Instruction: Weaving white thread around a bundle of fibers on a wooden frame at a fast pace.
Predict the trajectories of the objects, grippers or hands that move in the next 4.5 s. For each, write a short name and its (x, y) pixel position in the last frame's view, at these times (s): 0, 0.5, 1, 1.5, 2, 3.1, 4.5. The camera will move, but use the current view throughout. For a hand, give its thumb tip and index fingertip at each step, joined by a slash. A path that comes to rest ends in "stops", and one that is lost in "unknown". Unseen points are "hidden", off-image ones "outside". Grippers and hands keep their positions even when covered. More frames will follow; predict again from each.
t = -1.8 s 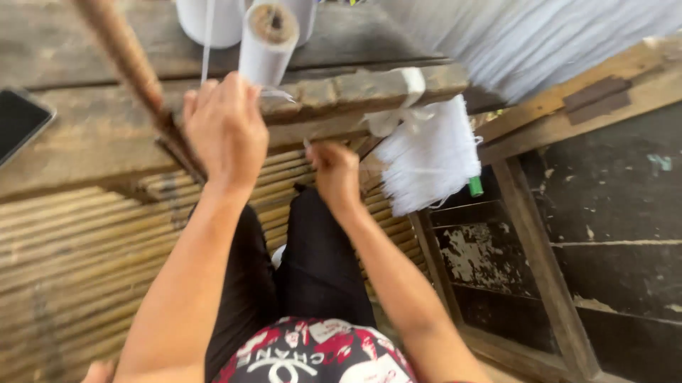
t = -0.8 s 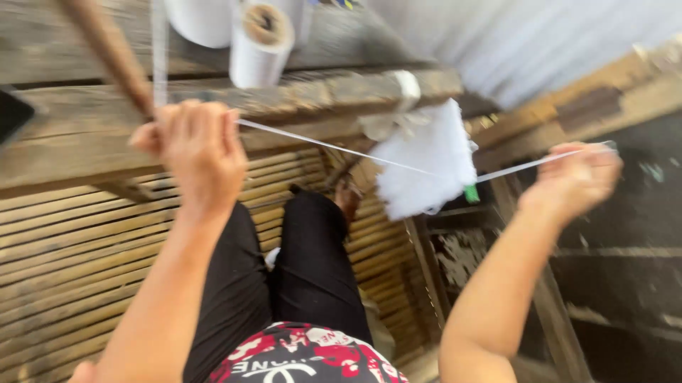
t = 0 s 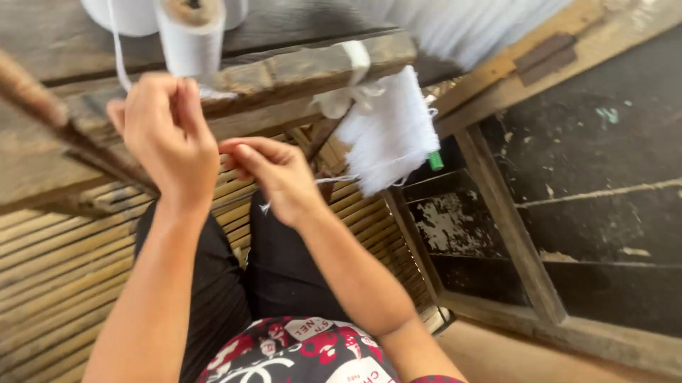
white thread strand: (208, 94) (301, 181) (235, 101) (213, 97) (298, 174) (301, 186) (277, 139)
left hand: (182, 81)/(190, 112) (233, 169)/(240, 182) (192, 72)/(189, 96) (188, 81)/(197, 110) (231, 161)/(228, 172) (281, 179)/(276, 193) (179, 116)/(177, 131)
right hand: (237, 151)/(224, 145) (402, 182)/(408, 189) (287, 121)/(268, 110) (239, 151)/(225, 144) (412, 185)/(423, 190) (349, 183)/(347, 186) (519, 116)/(513, 121)

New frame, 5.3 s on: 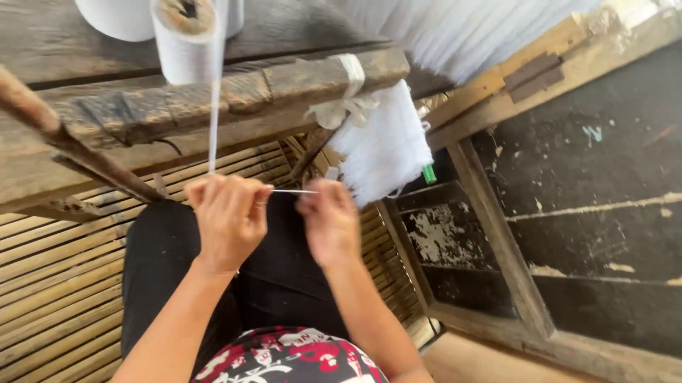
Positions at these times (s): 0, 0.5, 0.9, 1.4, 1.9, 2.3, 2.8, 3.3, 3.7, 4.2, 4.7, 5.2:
white thread strand: (282, 191) (249, 112) (228, 158) (268, 129) (237, 136) (277, 154) (215, 103) (273, 157) (238, 102) (291, 186) (244, 100) (270, 194)
left hand: (265, 184)/(263, 194) (195, 80)/(186, 101) (226, 161)/(231, 179) (171, 95)/(170, 112) (233, 137)/(233, 149) (189, 147)/(184, 152) (203, 88)/(201, 106) (190, 147)/(187, 156) (202, 75)/(197, 95) (239, 179)/(243, 185) (202, 67)/(196, 90) (212, 191)/(226, 194)
right hand: (318, 186)/(320, 191) (300, 121)/(289, 111) (245, 168)/(238, 161) (495, 96)/(494, 102) (243, 150)/(231, 135) (472, 158)/(465, 164) (226, 143)/(218, 139) (453, 163)/(453, 168) (264, 137)/(261, 140) (365, 194)/(377, 191) (282, 128)/(266, 121) (363, 204)/(370, 201)

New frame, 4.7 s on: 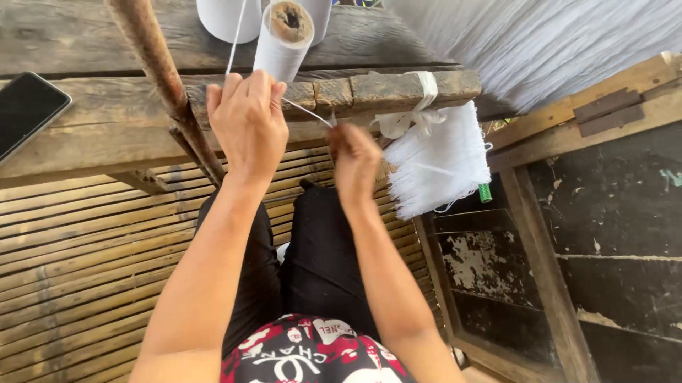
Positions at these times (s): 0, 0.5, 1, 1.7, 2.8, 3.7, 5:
white thread strand: (309, 112) (315, 200) (312, 114) (322, 120) (317, 144) (318, 112) (316, 115)
left hand: (280, 79)/(271, 98) (266, 189)/(278, 194) (291, 81)/(280, 95) (285, 82)/(280, 96) (348, 161)/(344, 173) (294, 88)/(280, 103) (290, 88)/(279, 103)
right hand: (337, 140)/(324, 133) (401, 224)/(408, 221) (337, 139)/(328, 137) (360, 131)/(353, 111) (350, 166)/(350, 163) (349, 126)/(339, 129) (354, 132)/(335, 135)

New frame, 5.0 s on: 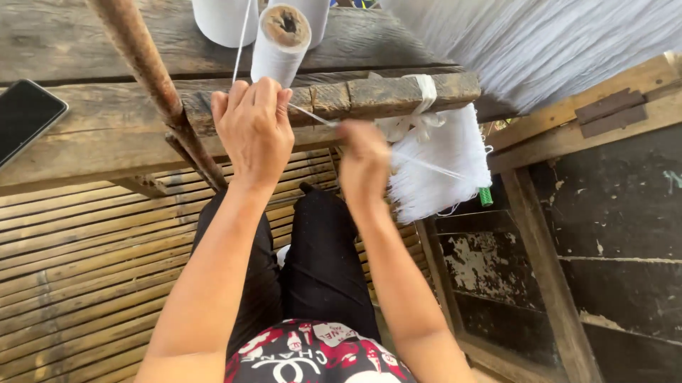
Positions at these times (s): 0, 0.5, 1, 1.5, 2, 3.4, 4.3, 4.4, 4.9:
white thread strand: (312, 115) (304, 113) (303, 128) (333, 142) (285, 105) (306, 132) (308, 101) (307, 100) (343, 185)
left hand: (286, 88)/(275, 103) (281, 74)/(271, 97) (310, 135)/(308, 147) (252, 109)/(245, 119) (269, 91)/(264, 109) (304, 130)/(303, 135) (281, 75)/(272, 93) (288, 83)/(277, 99) (287, 165)/(290, 176)
right hand: (351, 131)/(332, 135) (336, 139)/(321, 132) (316, 145)/(314, 135) (558, 155)/(570, 157) (302, 167)/(298, 161) (305, 145)/(297, 134) (338, 135)/(330, 139) (331, 150)/(323, 152) (421, 210)/(433, 209)

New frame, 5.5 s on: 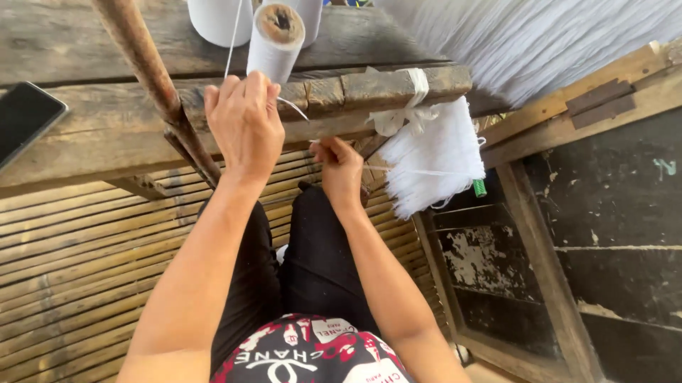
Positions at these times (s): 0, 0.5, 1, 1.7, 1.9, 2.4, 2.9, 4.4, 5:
white thread strand: (292, 105) (240, 180) (312, 126) (343, 123) (339, 127) (305, 170) (285, 211) (283, 215) (294, 186)
black smartphone: (20, 122) (20, 122) (6, 127) outside outside (5, 149) stops
left hand: (275, 83)/(265, 99) (203, 168)/(191, 168) (35, 148)/outside (33, 138)/outside (18, 121)/outside (305, 226)/(299, 218) (260, 206)/(254, 218) (260, 211)/(254, 222) (182, 178)/(175, 181)
right hand: (320, 143)/(313, 146) (333, 203)/(327, 209) (323, 225)/(320, 233) (324, 228)/(321, 234) (324, 228)/(322, 234) (322, 235)/(317, 242) (409, 219)/(409, 221) (406, 217)/(406, 221) (480, 197)/(478, 198)

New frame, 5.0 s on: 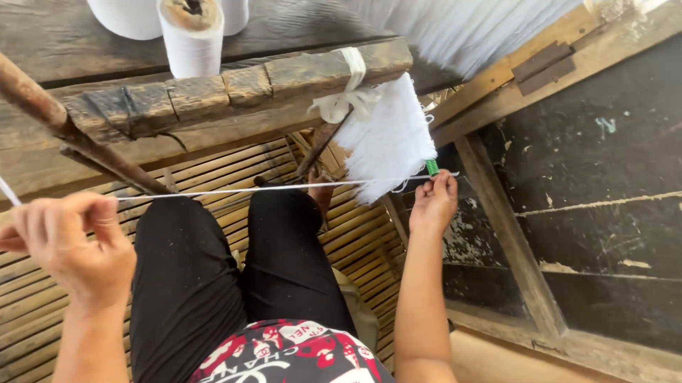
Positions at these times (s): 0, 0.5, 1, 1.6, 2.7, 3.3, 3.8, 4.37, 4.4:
white thread strand: (245, 190) (254, 116) (217, 102) (287, 170) (227, 106) (298, 176) (279, 118) (244, 101) (243, 103)
left hand: (105, 201)/(100, 204) (193, 89)/(187, 109) (202, 82)/(196, 104) (196, 153)/(193, 163) (205, 84)/(193, 103) (293, 170)/(286, 182) (211, 81)/(199, 99) (197, 68)/(192, 91) (195, 69)/(192, 91)
right hand: (441, 175)/(440, 176) (307, 102)/(291, 108) (230, 166)/(227, 155) (458, 188)/(460, 189) (263, 135)/(265, 146) (321, 173)/(315, 173) (489, 90)/(405, 75) (267, 113)/(259, 120) (265, 111)/(259, 118)

